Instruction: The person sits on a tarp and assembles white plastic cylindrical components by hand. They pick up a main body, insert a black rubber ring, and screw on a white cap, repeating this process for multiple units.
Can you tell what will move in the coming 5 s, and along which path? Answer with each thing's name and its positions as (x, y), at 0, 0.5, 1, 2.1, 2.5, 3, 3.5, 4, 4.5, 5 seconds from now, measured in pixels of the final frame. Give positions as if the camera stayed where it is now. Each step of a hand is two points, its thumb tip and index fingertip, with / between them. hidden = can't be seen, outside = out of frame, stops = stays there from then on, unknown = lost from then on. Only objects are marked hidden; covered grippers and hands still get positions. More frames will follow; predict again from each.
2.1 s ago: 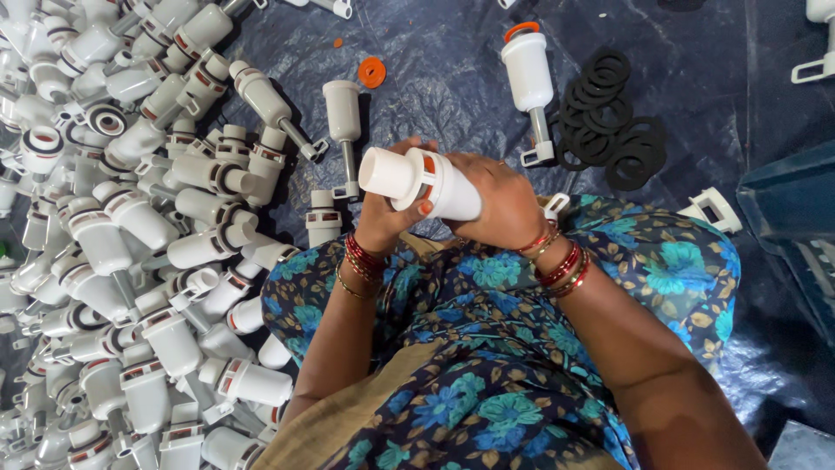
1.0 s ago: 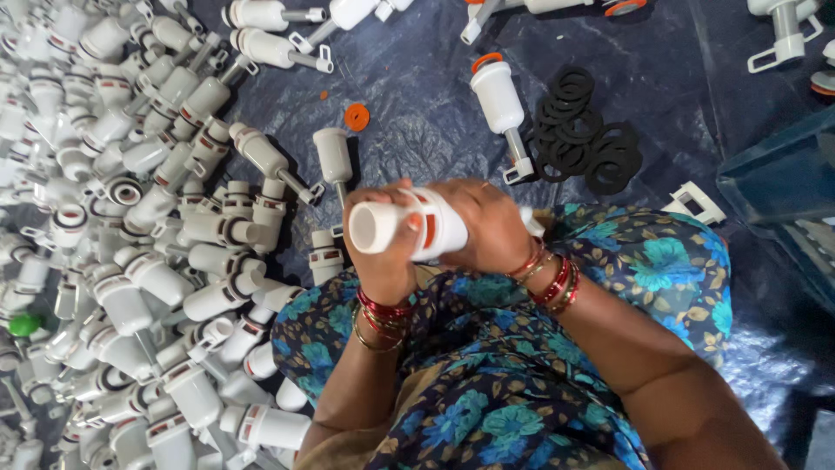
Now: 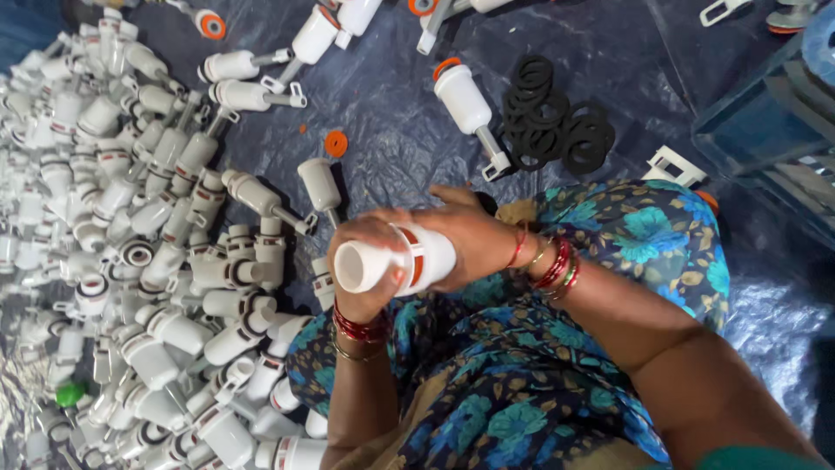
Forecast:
white valve assembly with slotted cap: (402, 260) (400, 250) (400, 267) (406, 300) (387, 239) (377, 197) (369, 188) (380, 186) (375, 184) (386, 167)
black rubber ring: hidden hidden hidden hidden hidden hidden (513, 67) (392, 176) (378, 189) hidden
left hand: (406, 266)/(388, 240) (406, 250)/(376, 225) (412, 273)/(393, 245) (422, 318)/(402, 296) (415, 242)/(389, 227) (399, 192)/(366, 179) (389, 187)/(357, 173) (373, 199)/(369, 170) (354, 196)/(360, 167) (360, 187)/(369, 160)
right hand: (427, 294)/(403, 232) (424, 283)/(404, 219) (429, 296)/(406, 238) (443, 320)/(409, 265) (432, 247)/(404, 193) (562, 85)/(571, 79) (516, 75)/(509, 56) (402, 171)/(377, 159) (386, 187)/(374, 157) (396, 183)/(392, 151)

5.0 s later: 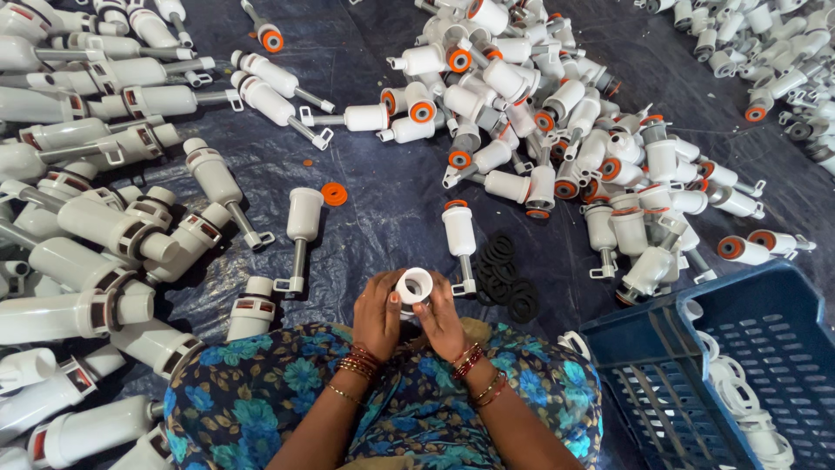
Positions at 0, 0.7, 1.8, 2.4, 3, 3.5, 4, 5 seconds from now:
white valve assembly with slotted cap: (415, 287) outside hidden hidden hidden hidden hidden hidden
white cylinder body with grey stem: (304, 214) (304, 214) (319, 241) (414, 307) (399, 283) (404, 281) (398, 289) (399, 276)
white slotted cap: (574, 345) (574, 345) (574, 345) (574, 345) (570, 339) (448, 318) (437, 334) (418, 329)
left hand: (395, 291)/(401, 272) (263, 281)/(206, 274) (310, 269)/(256, 266) (383, 311)/(371, 282) (382, 302)/(378, 288) (395, 308)/(388, 296) (391, 321)/(396, 314) (403, 329)/(398, 309)
right hand: (416, 305)/(417, 276) (452, 308)/(464, 285) (365, 293)/(364, 276) (461, 326)/(456, 291) (578, 329)/(602, 321) (439, 328)/(443, 295) (443, 327)/(429, 310) (438, 323)/(429, 309)

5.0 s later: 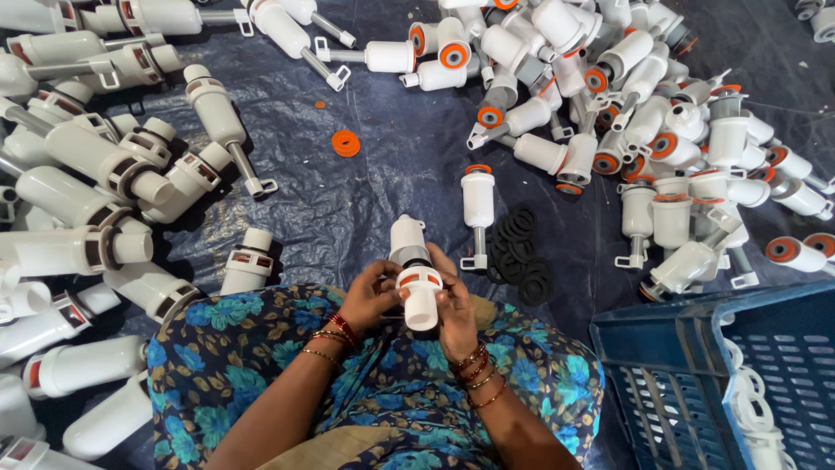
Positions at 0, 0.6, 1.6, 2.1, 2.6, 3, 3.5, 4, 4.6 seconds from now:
white cylinder body with grey stem: (408, 239) (405, 245) (406, 247) (404, 250) (407, 240) (405, 238) (413, 257) (439, 273) (432, 291)
white slotted cap: (420, 295) (411, 315) (409, 318) (410, 320) (415, 300) (407, 294) (397, 287) (362, 256) (377, 261)
left hand: (404, 292)/(403, 270) (405, 299)/(409, 281) (403, 304)/(409, 288) (413, 305)/(412, 289) (408, 290)/(406, 275) (424, 331)/(403, 268) (416, 325)/(398, 262) (319, 243)/(375, 232) (397, 256)/(390, 235)
right hand: (442, 293)/(434, 276) (418, 303)/(425, 286) (411, 309)/(417, 294) (419, 308)/(423, 291) (431, 295)/(427, 283) (421, 298)/(422, 284) (426, 308)/(445, 266) (423, 292)/(444, 246) (422, 315)/(444, 265)

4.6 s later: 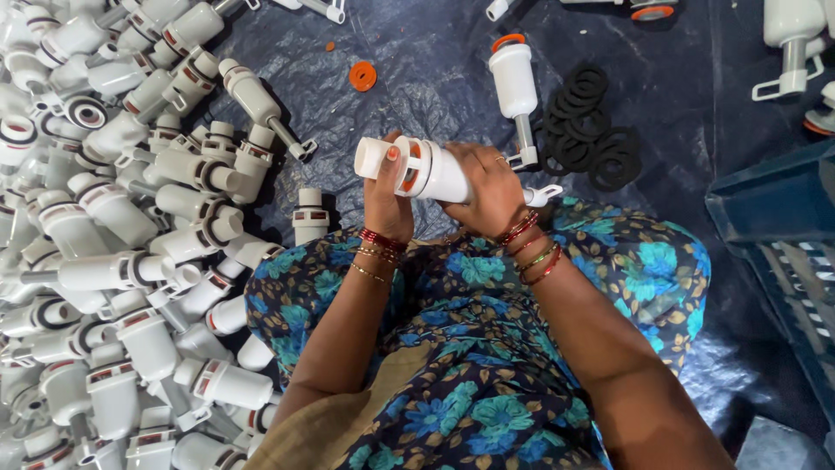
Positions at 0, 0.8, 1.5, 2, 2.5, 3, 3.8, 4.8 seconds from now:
white cylinder body with grey stem: (446, 176) (446, 194) (440, 201) (445, 202) (450, 247) (441, 194) (447, 194) (424, 258)
white slotted cap: (391, 163) (398, 169) (400, 175) (401, 186) (411, 225) (401, 180) (407, 186) (383, 264)
left hand: (391, 151)/(396, 133) (424, 175)/(423, 141) (424, 184)/(412, 150) (431, 186)/(408, 158) (454, 239)/(451, 203) (431, 175)/(405, 152) (440, 183)/(421, 164) (440, 254)/(414, 224)
right hand: (447, 204)/(448, 145) (440, 222)/(440, 163) (434, 237)/(434, 172) (430, 231)/(435, 174) (441, 275)/(424, 191) (429, 220)/(443, 163) (424, 212)/(452, 161) (414, 262)/(434, 207)

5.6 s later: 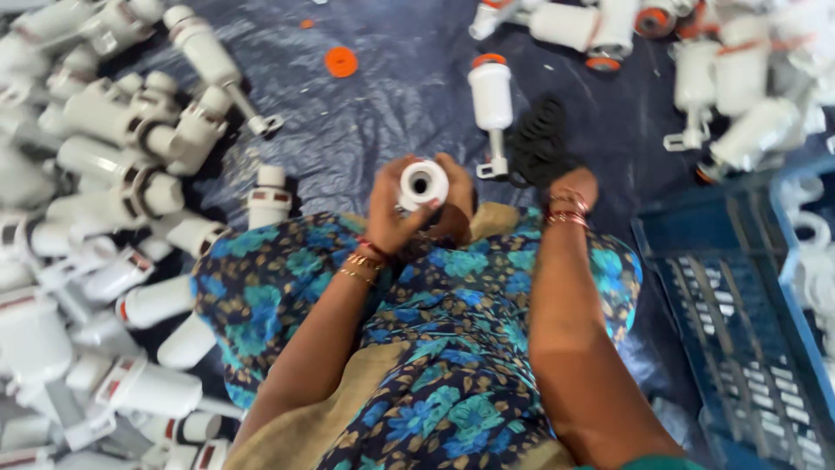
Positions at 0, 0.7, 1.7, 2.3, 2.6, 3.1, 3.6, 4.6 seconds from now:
white cylinder body with grey stem: (424, 187) (429, 193) (115, 129) (90, 111) hidden hidden hidden hidden
white slotted cap: (423, 184) (421, 188) (198, 136) (117, 143) (117, 143) hidden hidden hidden
white cylinder body with orange seal: (491, 94) (491, 94) (491, 94) (449, 125) (433, 177) (422, 176) (393, 172) (369, 193)
black rubber ring: (561, 170) (412, 182) hidden (118, 140) (118, 140) hidden hidden hidden
bunch of white slotted caps: hidden hidden hidden hidden hidden hidden outside (801, 290)
left hand: (437, 203)/(415, 165) (411, 196)/(410, 167) (258, 149)/(184, 142) (374, 173)/(355, 146) (398, 196)/(384, 151) (390, 177)/(379, 172) (359, 193)/(365, 171) (338, 185)/(349, 193)
right hand: (567, 178)/(579, 168) (437, 196)/(430, 166) (501, 135)/(514, 112) (516, 176)/(514, 161) (489, 201)/(481, 182) (582, 208)/(591, 175) outside (793, 290)/(821, 283)

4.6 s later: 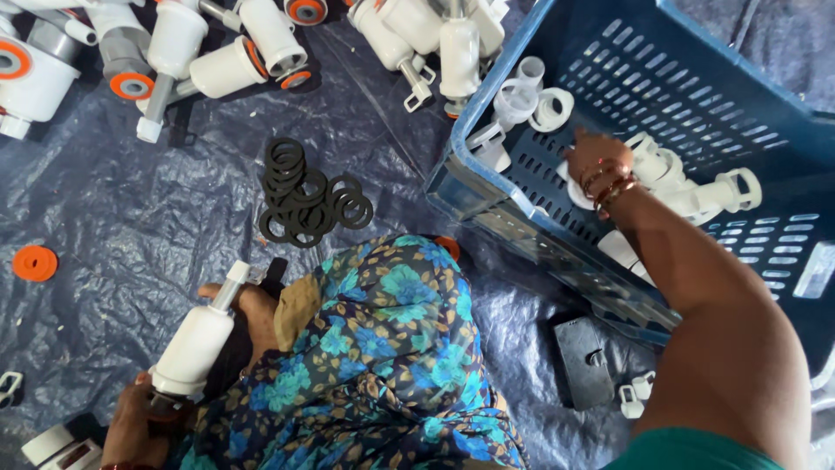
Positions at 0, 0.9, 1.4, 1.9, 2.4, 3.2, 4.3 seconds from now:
white cylinder body with orange seal: (193, 350) (208, 343) (224, 330) (218, 324) (209, 327) (192, 346) (202, 354)
bunch of white slotted caps: (569, 150) (542, 130) (609, 124) (391, 173) (388, 188) stops
left hand: (141, 382)/(166, 373) (156, 372)/(167, 363) (194, 360)/(187, 348) (193, 350)/(188, 341) (174, 364)/(168, 354) (174, 410)/(154, 383) (171, 392)/(162, 384)
right hand: (563, 155)/(577, 134) (527, 108)/(557, 111) (611, 110)/(598, 106) (396, 158)/(403, 152) (502, 145)/(517, 127) (588, 234)/(571, 216) (497, 163)/(498, 113)

